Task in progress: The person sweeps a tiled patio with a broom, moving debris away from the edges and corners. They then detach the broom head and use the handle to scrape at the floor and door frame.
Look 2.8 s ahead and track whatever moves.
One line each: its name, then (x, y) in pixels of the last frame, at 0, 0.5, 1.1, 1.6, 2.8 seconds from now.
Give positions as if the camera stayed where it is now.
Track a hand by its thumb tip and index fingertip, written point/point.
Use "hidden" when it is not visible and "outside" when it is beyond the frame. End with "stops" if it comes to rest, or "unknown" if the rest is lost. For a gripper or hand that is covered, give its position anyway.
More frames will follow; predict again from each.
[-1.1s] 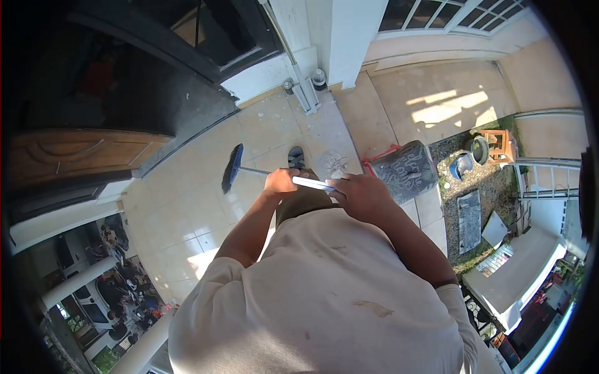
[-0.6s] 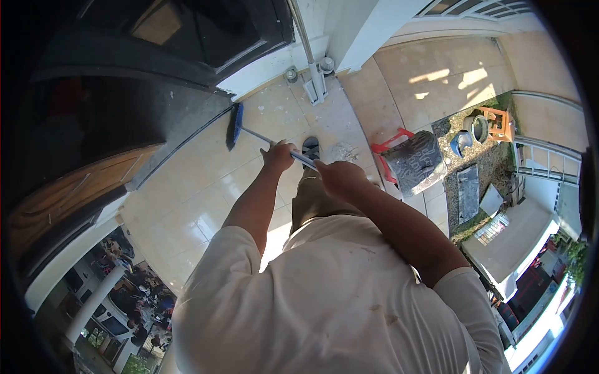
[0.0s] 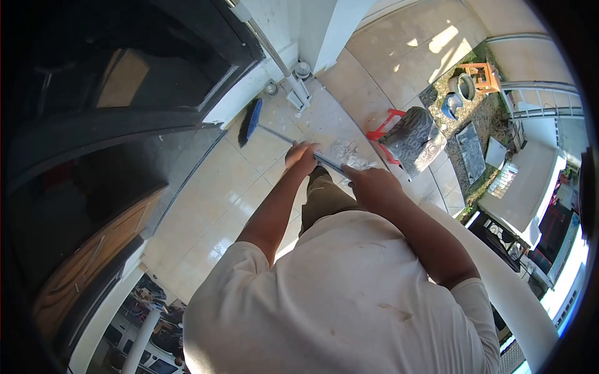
blue broom with metal handle: (278, 135) (287, 133) (273, 166) (312, 163) (413, 186)
left hand: (314, 155)/(322, 146) (321, 153)/(327, 149) (309, 178)/(314, 163) (343, 169)/(346, 164) (304, 176)/(301, 161)
right hand: (359, 186)/(348, 168) (374, 188)/(361, 171) (356, 206)/(347, 192) (383, 192)/(375, 185) (445, 224)/(442, 217)

